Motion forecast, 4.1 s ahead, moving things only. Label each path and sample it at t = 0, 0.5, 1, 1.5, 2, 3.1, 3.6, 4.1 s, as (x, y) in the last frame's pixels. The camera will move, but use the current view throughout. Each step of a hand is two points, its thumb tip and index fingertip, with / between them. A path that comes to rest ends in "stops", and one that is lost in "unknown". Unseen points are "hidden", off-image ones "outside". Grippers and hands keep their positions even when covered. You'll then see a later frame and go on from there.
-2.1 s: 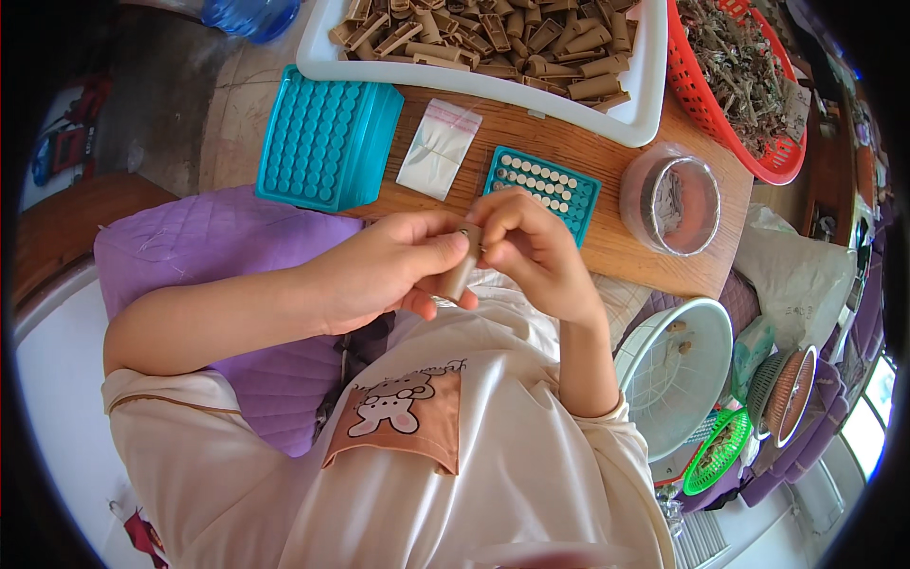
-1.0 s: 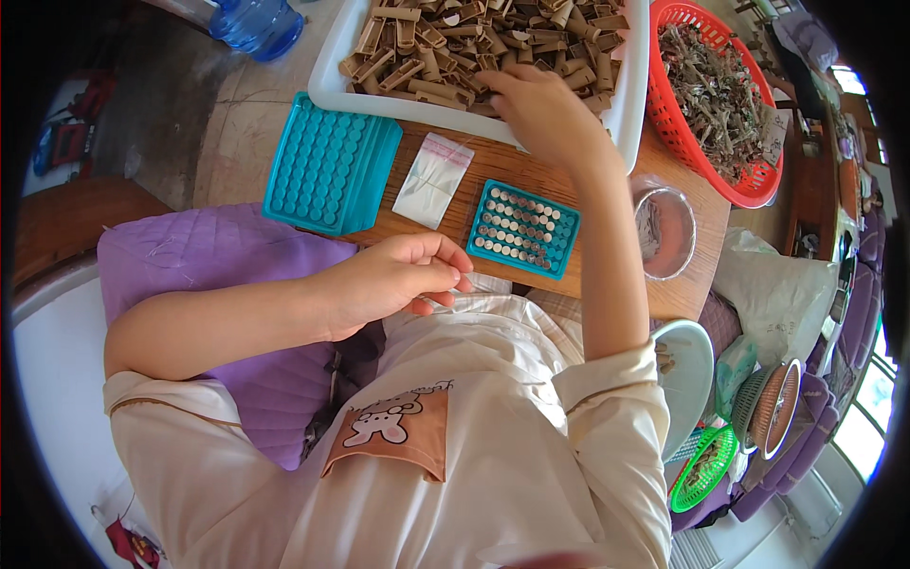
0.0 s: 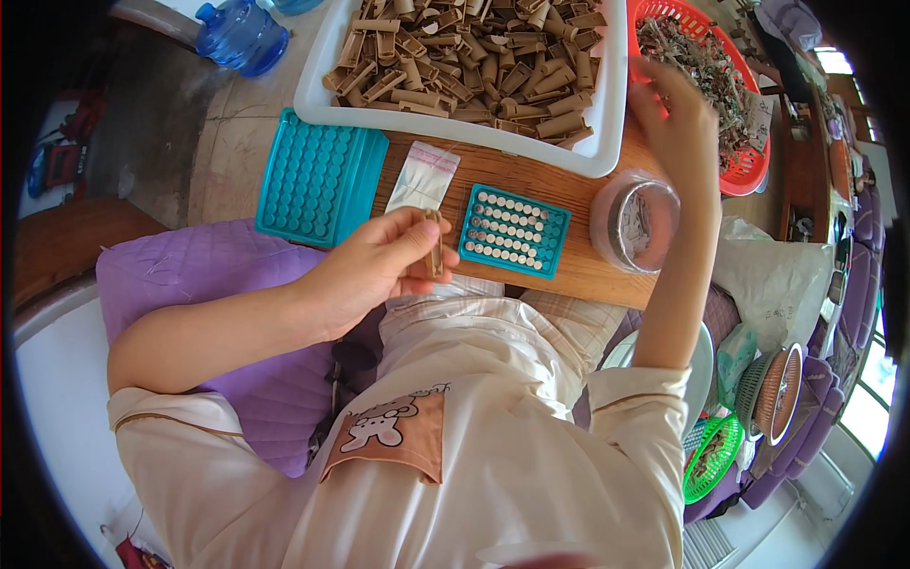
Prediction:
brown plastic half shell: (432, 245) (438, 270) (421, 281) (396, 292) hidden hidden hidden (418, 271)
LED wire bundle with circuit board: hidden hidden (755, 88) (561, 213) (493, 265) (604, 231) (538, 290) (489, 275)
LED wire bundle with circuit board: hidden hidden hidden (545, 164) (477, 207) (434, 194) (443, 154) (443, 154)
left hand: (430, 219)/(449, 232) (448, 246)/(459, 247) (433, 263)/(458, 274) (432, 243)/(443, 247) (461, 237)/(462, 239) (446, 222)/(442, 225) (492, 240)/(493, 228) (479, 303)/(487, 252)
right hand: (641, 101)/(635, 72) (714, 76)/(717, 70) (773, 108)/(772, 102) (603, 188)/(584, 178) (510, 240)/(498, 232) (631, 231)/(632, 221) (561, 278)/(550, 270) (469, 297)/(499, 240)

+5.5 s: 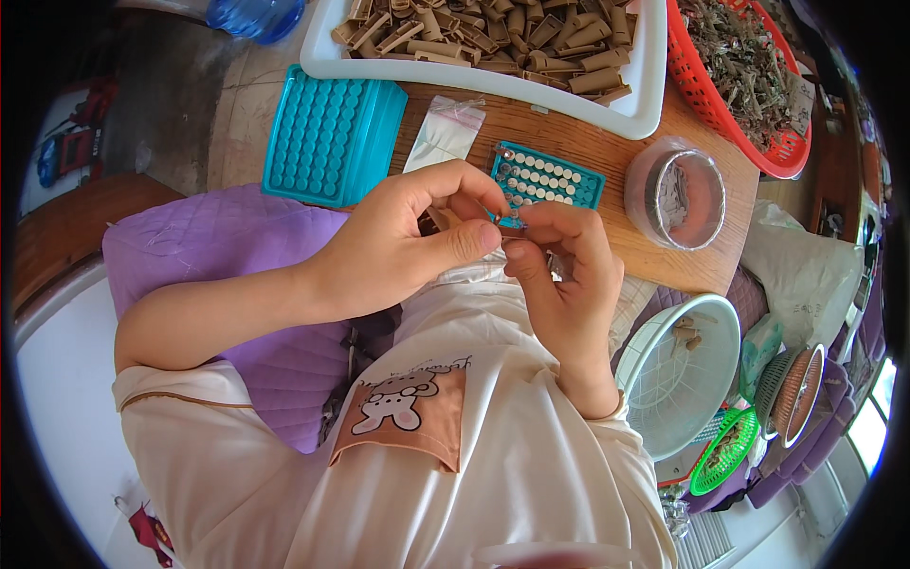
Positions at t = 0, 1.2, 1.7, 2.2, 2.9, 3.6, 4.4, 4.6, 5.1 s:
brown plastic half shell: (444, 219) (484, 219) (489, 227) (476, 190) (460, 169) (483, 197) (474, 240) stops
LED wire bundle with circuit board: (512, 223) (516, 279) (509, 299) (487, 271) (463, 180) (479, 208) (479, 224) (480, 225) (485, 228)
left hand: (505, 237)/(499, 215) (496, 263)/(505, 166) (490, 286)/(508, 195) (485, 220)/(498, 153) (443, 142)/(475, 123) (475, 222)/(499, 175) (485, 228)/(496, 209) unknown
right hand: (505, 243)/(526, 218) (508, 241)/(522, 229) (513, 250)/(524, 242) (483, 242)/(497, 212) (470, 220)/(498, 173) (463, 217)/(515, 149) (585, 179)/(586, 168) (587, 181)/(589, 174) (497, 237)/(511, 231)

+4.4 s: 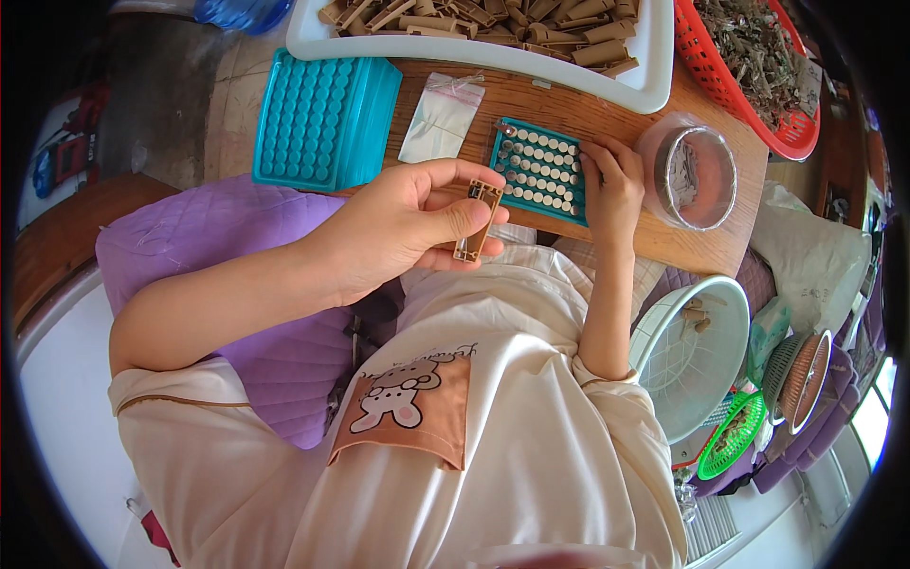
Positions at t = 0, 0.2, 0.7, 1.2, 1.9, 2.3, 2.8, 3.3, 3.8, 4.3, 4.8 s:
brown plastic half shell: (476, 220) (478, 221) (482, 223) (468, 230) (463, 222) (464, 225) (469, 226) (483, 227) (480, 219) (462, 243) (464, 243)
right hand: (591, 155)/(592, 144) (593, 157)/(595, 151) (501, 217)/(516, 210) (591, 163)/(601, 140) (536, 217)/(563, 140) (577, 198)/(585, 176) (575, 194)/(578, 186) (505, 231)/(517, 224) (495, 231)/(506, 225) (582, 186)/(583, 173) (572, 185)/(574, 178)

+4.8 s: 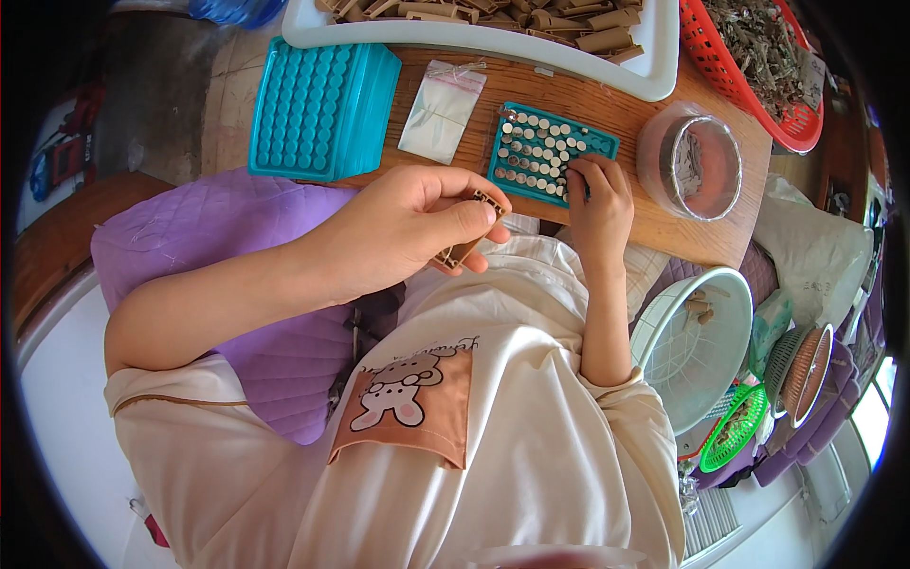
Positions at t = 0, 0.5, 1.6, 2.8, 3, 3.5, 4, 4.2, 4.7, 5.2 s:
brown plastic half shell: (468, 232) hidden (495, 228) (500, 242) (476, 237) (470, 243) (476, 223) (482, 185) (482, 131) (471, 146)
brown plastic half shell: hidden hidden hidden hidden hidden hidden outside (628, 44) (537, 153) (496, 160)
LED wire bundle with circuit board: hidden hidden hidden hidden hidden hidden hidden (483, 177) (484, 145) (466, 73)
right hand: (576, 174)/(579, 167) (572, 171)/(576, 164) (503, 236)/(531, 234) (526, 221)/(518, 168) (558, 11)/outside outside/(555, 1) outside (629, 61)/(623, 44) (549, 183)/(550, 145) (474, 178)/(489, 148)

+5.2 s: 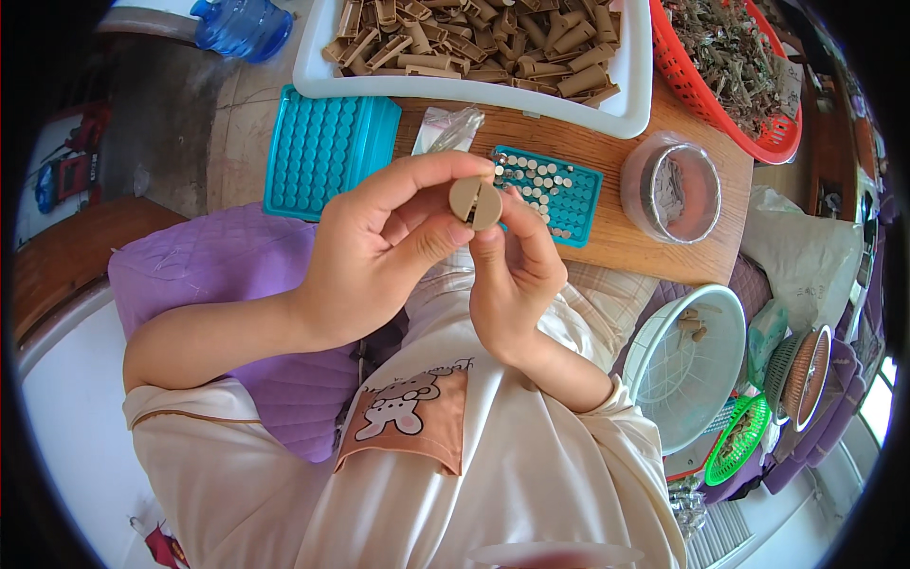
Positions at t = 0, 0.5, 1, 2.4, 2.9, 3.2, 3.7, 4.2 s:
brown plastic half shell: (464, 199) (471, 208) (471, 213) (462, 248) (471, 238) (471, 237) (461, 221) (468, 235)
brown plastic half shell: (486, 206) (500, 219) (473, 235) (469, 252) (479, 241) (478, 239) (468, 223) (475, 237)
LED wire bundle with circuit board: (458, 132) (475, 139) (475, 150) hidden hidden (448, 278) (433, 274) (428, 297)
small clear plastic pull tab: hidden hidden hidden hidden (699, 180) (709, 182) (708, 178) (505, 214)
left hand: (469, 231)/(478, 164) (469, 240)/(482, 174) (477, 260)/(483, 187) (470, 234)/(490, 224) (478, 246)/(487, 214) (473, 215)/(488, 207) (454, 187)/(482, 201) (467, 206)/(488, 212)
right hand: (468, 222)/(480, 196) (461, 241)/(488, 210) (444, 240)/(472, 212) (663, 179)/(663, 175) (697, 187)/(696, 186) (707, 184)/(708, 184) (704, 182)/(709, 178) (526, 213)/(537, 187)

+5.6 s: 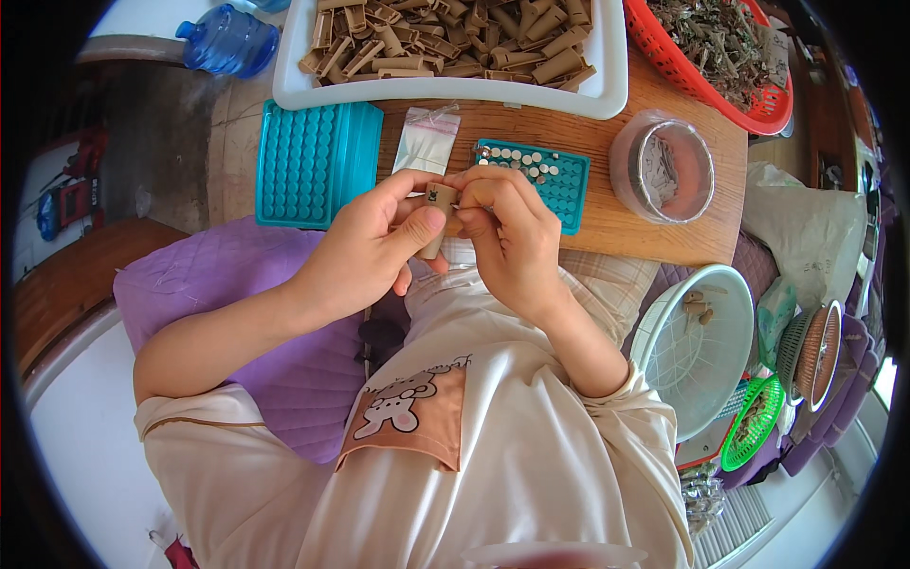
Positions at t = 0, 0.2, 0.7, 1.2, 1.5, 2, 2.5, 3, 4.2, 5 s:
brown plastic half shell: (434, 219) (452, 202) (457, 247) (456, 279) (587, 268) (697, 349) stops
brown plastic half shell: (441, 220) (461, 204) (465, 253) (464, 281) (592, 272) (699, 350) stops
LED wire bundle with circuit board: hidden hidden hidden (457, 339) (613, 313) hidden hidden hidden hidden hidden
small clear plastic pull tab: (458, 208) (474, 208) (482, 237) hidden hidden hidden hidden hidden hidden hidden
left hand: (444, 206)/(454, 191) (456, 226)/(464, 191) (472, 284)/(465, 231) (475, 309)/(461, 266) (491, 286)/(484, 202) (502, 233)/(548, 145) (509, 217)/(558, 149) (508, 210)/(552, 137) stops
right hand: (461, 209)/(468, 203) (461, 232)/(484, 198) (453, 280)/(477, 231) (478, 296)/(478, 260) (601, 298)/(620, 261) (710, 360)/(721, 346) (698, 332)/(706, 319) (656, 307)/(662, 289) (558, 247)/(560, 215) (551, 247)/(552, 216)

